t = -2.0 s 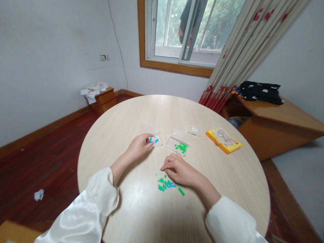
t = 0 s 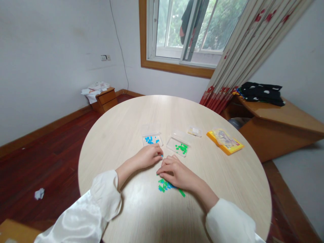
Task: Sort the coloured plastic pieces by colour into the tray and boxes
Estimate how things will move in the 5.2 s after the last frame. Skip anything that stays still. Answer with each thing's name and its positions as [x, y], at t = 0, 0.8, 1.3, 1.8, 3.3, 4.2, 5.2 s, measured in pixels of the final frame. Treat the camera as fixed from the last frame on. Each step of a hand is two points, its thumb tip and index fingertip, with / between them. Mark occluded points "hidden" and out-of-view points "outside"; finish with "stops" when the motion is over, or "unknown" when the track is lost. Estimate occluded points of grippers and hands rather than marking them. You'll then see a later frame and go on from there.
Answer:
small green plastic piece: [157, 175] [176, 148] hidden hidden hidden hidden hidden
left hand: [161, 157]/[162, 157] [156, 145]/[152, 151] [165, 165]/[165, 167] [158, 153]/[153, 157] [160, 170]/[162, 173] [167, 163]/[167, 164] [165, 160]/[165, 162]
right hand: [160, 175]/[157, 176] [177, 150]/[175, 152] [184, 144]/[182, 143] [166, 181]/[164, 181] [176, 152]/[173, 153] [183, 145]/[182, 146] [177, 178]/[173, 180]

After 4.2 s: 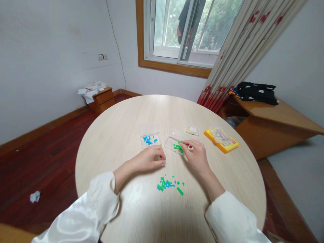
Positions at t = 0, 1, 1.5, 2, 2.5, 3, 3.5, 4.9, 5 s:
small green plastic piece: [173, 177] [172, 177] [176, 149] hidden hidden hidden hidden hidden hidden
small green plastic piece: hidden hidden hidden hidden hidden [163, 178] [162, 176] [160, 153] [160, 153]
left hand: [165, 162]/[165, 163] [163, 159]/[163, 161] [165, 157]/[165, 159] [167, 158]/[165, 155] [168, 157]/[160, 153] [165, 172]/[165, 172] [160, 177]/[164, 178] [158, 153]/[160, 154] [158, 153]/[160, 154]
right hand: [181, 144]/[179, 145] [175, 177]/[172, 179] [175, 150]/[175, 152] [183, 144]/[180, 143] [166, 158]/[164, 157] [186, 141]/[184, 140] [185, 143]/[180, 140] [165, 160]/[165, 163] [166, 157]/[166, 159]

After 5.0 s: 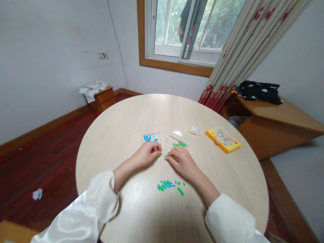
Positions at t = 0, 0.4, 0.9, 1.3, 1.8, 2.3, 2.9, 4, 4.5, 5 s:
small green plastic piece: [160, 153] [161, 151] [161, 151] [163, 153] [166, 154] [179, 144] hidden hidden hidden hidden
small green plastic piece: [165, 157] [169, 149] hidden hidden hidden hidden hidden hidden hidden hidden
small blue plastic piece: hidden hidden hidden hidden hidden hidden hidden hidden [167, 168] [162, 150]
left hand: [159, 153]/[160, 153] [160, 152]/[162, 151] [161, 153]/[161, 153] [165, 152]/[165, 156] [168, 156]/[169, 159] [167, 153]/[169, 156] [171, 188]/[172, 187] [164, 165]/[162, 166] [165, 169]/[165, 168] [159, 151]/[160, 154]
right hand: [167, 157]/[167, 159] [173, 150]/[172, 152] [186, 142]/[184, 142] [172, 152]/[169, 149] [167, 156]/[164, 154] [179, 146]/[177, 145] [185, 143]/[183, 135] [174, 172]/[170, 173] [171, 168]/[170, 171] [168, 161]/[167, 162]

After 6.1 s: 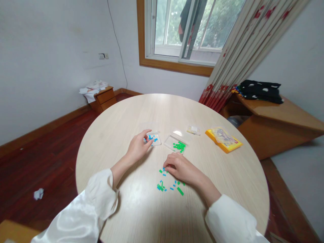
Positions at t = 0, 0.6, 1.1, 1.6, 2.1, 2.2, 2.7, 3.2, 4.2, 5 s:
small blue plastic piece: [164, 169] [164, 163] [165, 159] hidden hidden hidden hidden hidden hidden hidden
small blue plastic piece: [165, 175] [165, 175] [165, 175] [165, 175] [165, 175] [165, 175] [165, 175] [165, 175] [165, 177] [149, 137]
left hand: [152, 140]/[152, 131] [157, 146]/[155, 151] [165, 157]/[163, 162] [150, 140]/[152, 141] [152, 141]/[153, 142] [154, 144]/[153, 147] [163, 180]/[165, 173] [162, 173]/[164, 174] [165, 178]/[166, 179] [149, 138]/[151, 139]
right hand: [165, 168]/[163, 170] [166, 161]/[166, 164] [166, 157]/[165, 159] [164, 175]/[164, 172] [166, 172]/[163, 174] [165, 172]/[163, 173] [171, 162]/[170, 165] stops

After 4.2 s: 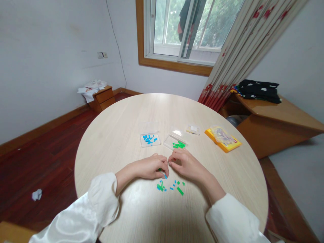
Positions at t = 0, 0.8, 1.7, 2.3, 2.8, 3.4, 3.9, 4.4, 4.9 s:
small blue plastic piece: [166, 177] [149, 137] hidden hidden hidden hidden hidden hidden hidden
small green plastic piece: [167, 170] [167, 170] [167, 170] [167, 170] [174, 149] hidden hidden hidden hidden
small green plastic piece: [161, 171] [161, 171] [161, 171] [161, 171] [161, 171] [160, 169] [163, 167] [166, 156] [181, 145]
left hand: [165, 178]/[166, 179] [149, 138]/[150, 139] [146, 134]/[147, 125] [154, 142]/[157, 141] [157, 149]/[160, 151] [160, 170]/[162, 168] [161, 166]/[162, 167] [167, 158]/[165, 158] [166, 157]/[163, 156]
right hand: [170, 162]/[169, 165] [171, 162]/[170, 165] [169, 166]/[166, 166] [167, 167]/[166, 172] [176, 150]/[173, 152] [188, 142]/[184, 138] [181, 146]/[177, 144] [167, 158]/[163, 156] [183, 145]/[180, 145]

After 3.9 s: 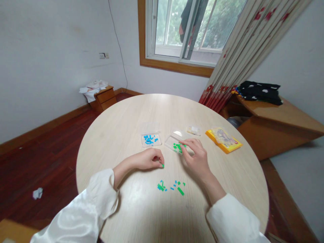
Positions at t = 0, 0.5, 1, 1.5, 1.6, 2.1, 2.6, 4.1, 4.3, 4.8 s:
small green plastic piece: [163, 166] [167, 155] [182, 145] hidden hidden hidden hidden hidden hidden hidden
small blue plastic piece: [161, 181] [161, 181] [161, 181] [161, 180] [161, 179] [161, 178] [160, 165] [151, 137] hidden hidden
small green plastic piece: hidden hidden hidden hidden hidden [162, 183] [162, 183] [161, 179] [172, 150] hidden
left hand: [162, 166]/[163, 167] [167, 157]/[165, 157] [166, 156]/[163, 156] [163, 181]/[165, 178] [161, 184]/[164, 182] [158, 181]/[161, 182] [159, 165]/[159, 166] [151, 138]/[151, 138] [156, 145]/[147, 149] [160, 164]/[152, 163]
right hand: [182, 146]/[177, 144] [167, 157]/[163, 156] [183, 145]/[181, 145] [183, 144]/[179, 142] [182, 145]/[178, 143] [181, 145]/[176, 143] [181, 146]/[176, 145] [163, 176]/[163, 179] [174, 152]/[172, 153] [185, 143]/[183, 142]

